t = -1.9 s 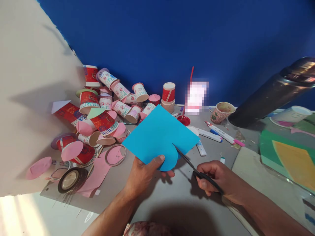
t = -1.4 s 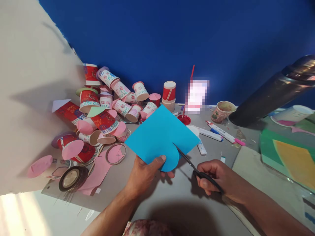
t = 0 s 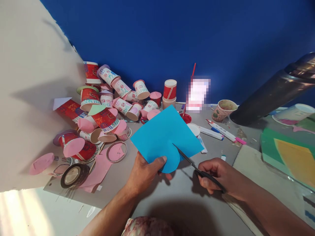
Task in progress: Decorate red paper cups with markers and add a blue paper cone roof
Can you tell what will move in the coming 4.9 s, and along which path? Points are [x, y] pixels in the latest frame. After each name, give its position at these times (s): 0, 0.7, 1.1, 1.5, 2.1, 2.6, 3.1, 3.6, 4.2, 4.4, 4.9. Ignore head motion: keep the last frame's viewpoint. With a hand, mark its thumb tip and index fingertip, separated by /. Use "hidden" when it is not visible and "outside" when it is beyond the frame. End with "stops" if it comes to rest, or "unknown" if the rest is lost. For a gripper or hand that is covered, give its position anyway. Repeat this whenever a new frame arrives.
black-handled scissors: [198, 170] [200, 173] [200, 172] [200, 173] [201, 176] [202, 177] [202, 177] [201, 178] [200, 174] [200, 175] [202, 177]
blue paper sheet: [167, 134] [169, 138] [169, 138] [170, 140] [173, 143] [174, 145] [176, 147] [178, 149] [177, 145] [179, 147] [182, 150]
left hand: [168, 157]/[168, 166] [168, 161]/[167, 172] [168, 162]/[166, 169] [166, 166]/[169, 174] [169, 170]/[170, 172] [167, 173]/[170, 175] [169, 174]/[168, 178] [170, 178]/[173, 176] [171, 159]/[167, 168] [171, 160]/[168, 170] [172, 164]/[169, 173]
right hand: [196, 186]/[208, 185] [200, 186]/[210, 186] [200, 185]/[210, 187] [200, 186]/[211, 188] [203, 190]/[211, 190] [203, 191]/[211, 193] [203, 191]/[215, 195] [202, 192]/[211, 194] [199, 189]/[209, 190] [202, 192]/[209, 192] [203, 192]/[214, 194]

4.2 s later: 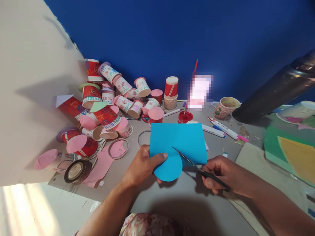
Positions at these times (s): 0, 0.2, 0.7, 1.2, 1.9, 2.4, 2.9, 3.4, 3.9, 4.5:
black-handled scissors: [201, 171] [201, 172] [202, 174] [205, 176] [205, 177] [205, 177] [205, 175] [205, 174] [202, 176] [200, 176]
blue paper sheet: [178, 142] [180, 144] [183, 147] [186, 149] [187, 150] [187, 151] [175, 145] [174, 140] [175, 147] [173, 148]
left hand: [172, 155]/[168, 164] [171, 156]/[168, 166] [173, 160]/[170, 169] [173, 163]/[168, 170] [173, 164]/[168, 170] [172, 166]/[166, 173] [168, 157]/[164, 163] [173, 158]/[169, 161] [176, 166]/[166, 171] [175, 165]/[169, 168]
right hand: [200, 185]/[210, 187] [202, 188]/[210, 188] [203, 188]/[214, 191] [204, 190]/[214, 195] [207, 192]/[212, 196] [206, 192]/[217, 196] [210, 192]/[213, 195] [213, 191]/[213, 194] [203, 190]/[209, 194] [202, 193]/[206, 194]

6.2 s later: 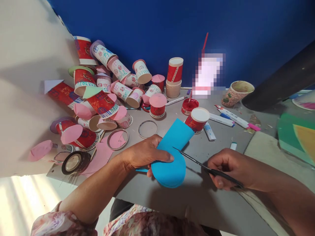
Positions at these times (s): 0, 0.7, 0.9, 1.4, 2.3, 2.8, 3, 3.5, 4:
black-handled scissors: [207, 168] [200, 157] [199, 157] [199, 158] [199, 159] [200, 160] [200, 161] stops
blue paper sheet: [176, 140] [175, 121] [175, 123] [178, 125] [181, 130] [182, 131] [185, 135] [186, 138] [187, 144]
left hand: [176, 160]/[164, 165] [173, 128]/[168, 143] [174, 131]/[168, 145] [175, 134]/[169, 148] [176, 137]/[168, 151] [175, 141]/[168, 152] [175, 144]/[168, 156] [175, 145]/[168, 157] [174, 151]/[165, 161]
right hand: [208, 183]/[224, 186] [204, 168]/[205, 175] [201, 170]/[204, 176] [202, 168]/[206, 175] [200, 171]/[203, 176] [200, 172]/[205, 178] [202, 175]/[205, 179] [202, 174]/[211, 179] [205, 179]/[211, 181]

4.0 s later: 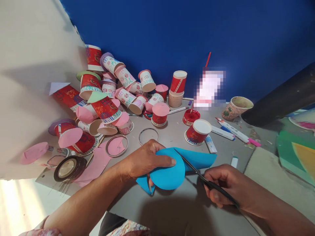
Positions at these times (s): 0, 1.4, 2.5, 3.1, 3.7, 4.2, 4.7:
black-handled scissors: [203, 178] [206, 187] [209, 178] [230, 166] [212, 170] [208, 162] [218, 155]
blue paper sheet: [191, 157] [186, 166] [176, 191] stops
blue paper circle: hidden [164, 184] [166, 184] [163, 149] [175, 162] [176, 145] [190, 163]
left hand: [177, 163]/[167, 173] [176, 180]/[157, 182] [180, 181]/[161, 182] [172, 144]/[165, 146] [187, 149]/[179, 156] [177, 143]/[171, 142] [189, 159]/[184, 158]
right hand: [210, 196]/[214, 199] [204, 203]/[219, 206] [211, 198]/[215, 196] [269, 201]/[223, 191] [224, 184]/[207, 188] [215, 169]/[201, 179] [206, 168]/[208, 168]

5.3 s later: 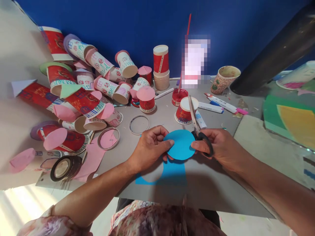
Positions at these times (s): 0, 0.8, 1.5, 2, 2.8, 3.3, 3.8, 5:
black-handled scissors: [197, 132] [203, 128] [198, 134] [195, 135] [189, 141] [188, 143] [193, 137] [199, 135]
blue paper circle: [180, 145] [175, 139] [178, 144] [178, 145] [178, 149] [178, 150] [181, 147] [177, 141]
left hand: [180, 140]/[168, 141] [179, 145]/[177, 134] [186, 146]/[180, 140] [185, 147]/[179, 140] [184, 151]/[181, 139] [186, 152]/[181, 141] [185, 153]/[179, 137] [181, 147]/[174, 132]
right hand: [186, 145]/[199, 149] [186, 144]/[189, 134] [185, 147]/[189, 143] [186, 147]/[189, 145] [183, 157]/[186, 150] [184, 156]/[185, 147] [186, 154]/[185, 142] [189, 146]/[191, 141]

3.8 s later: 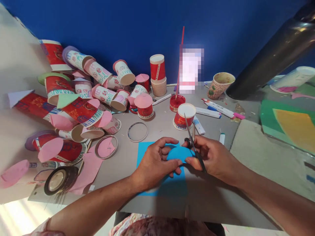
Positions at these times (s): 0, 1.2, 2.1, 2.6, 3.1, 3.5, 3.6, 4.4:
black-handled scissors: [192, 144] [198, 142] [191, 150] [192, 148] [198, 141] [190, 147] [190, 149] [192, 142]
blue paper circle: [180, 155] [176, 149] [177, 154] [177, 153] [178, 146] [169, 151] [168, 151] [174, 150]
left hand: [185, 162]/[178, 145] [180, 155]/[172, 139] [173, 162]/[172, 143] [176, 162]/[174, 141] [180, 149]/[179, 148] [172, 144]/[169, 148] [171, 143]/[167, 148] [175, 147]/[175, 147]
right hand: [186, 163]/[184, 149] [189, 154]/[190, 149] [185, 163]/[196, 159] [184, 163]/[196, 160] [186, 154]/[191, 153] [181, 162]/[190, 159] [182, 164]/[190, 162] [182, 159]/[183, 152]

